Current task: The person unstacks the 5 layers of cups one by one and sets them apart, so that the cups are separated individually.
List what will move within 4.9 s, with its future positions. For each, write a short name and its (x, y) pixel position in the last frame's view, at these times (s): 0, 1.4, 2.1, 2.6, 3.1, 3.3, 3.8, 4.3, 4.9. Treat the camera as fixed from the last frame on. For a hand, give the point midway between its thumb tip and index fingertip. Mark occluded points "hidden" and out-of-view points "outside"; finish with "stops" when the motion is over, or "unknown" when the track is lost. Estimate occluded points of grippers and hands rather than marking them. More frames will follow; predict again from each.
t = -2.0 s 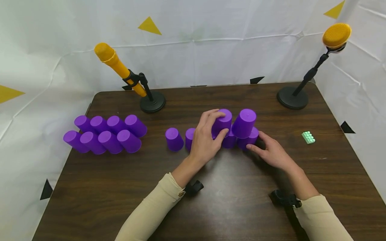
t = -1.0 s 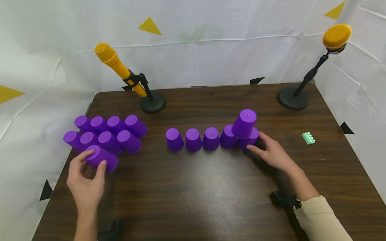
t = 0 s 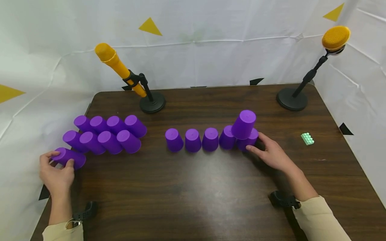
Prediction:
purple cup: (244, 125) (244, 124) (230, 128) (133, 144) (86, 159) (86, 159) (86, 158) (81, 157) (81, 157)
left hand: (73, 154) (243, 122) (234, 128) (136, 143) (89, 154) (89, 155) (86, 155) (113, 144) (177, 138)

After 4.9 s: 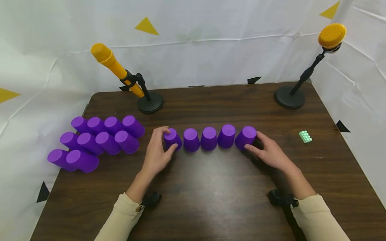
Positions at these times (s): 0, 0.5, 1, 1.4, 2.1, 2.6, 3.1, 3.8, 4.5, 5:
purple cup: (173, 139) (172, 141) (119, 159) (102, 160) (99, 160) (96, 159) stops
purple cup: (191, 140) (191, 140) (191, 140) (191, 140) (191, 140) (191, 140) (191, 140) (191, 140) (129, 159) (117, 159)
left hand: (175, 138) (173, 141) (124, 157) (106, 157) (103, 157) (106, 149) (185, 141) (194, 138) (134, 156) (120, 156)

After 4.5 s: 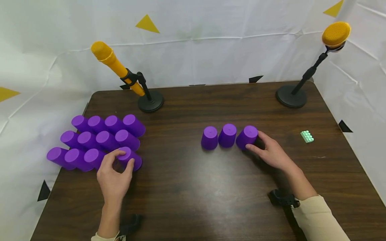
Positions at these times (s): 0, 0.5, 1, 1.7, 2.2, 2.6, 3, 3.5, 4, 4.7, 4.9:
purple cup: (130, 158) (118, 158) stops
purple cup: (209, 138) (209, 138) (209, 138) (209, 138) (210, 138) (210, 138) (171, 140) (148, 139) stops
left hand: (134, 155) (121, 155) (121, 155) (182, 143) (213, 137) (212, 137) (175, 138) (151, 137) (149, 137) (183, 133) (210, 138)

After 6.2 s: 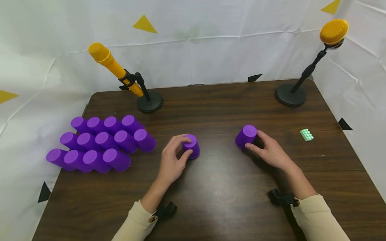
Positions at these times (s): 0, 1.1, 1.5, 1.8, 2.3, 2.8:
purple cup: (191, 147) (141, 159) stops
purple cup: (246, 136) (246, 136) (242, 136) (219, 132) (174, 124) (155, 121)
left hand: (193, 145) (143, 158) stops
right hand: (247, 137) (247, 137) (242, 136) (220, 133) (178, 124) (160, 122)

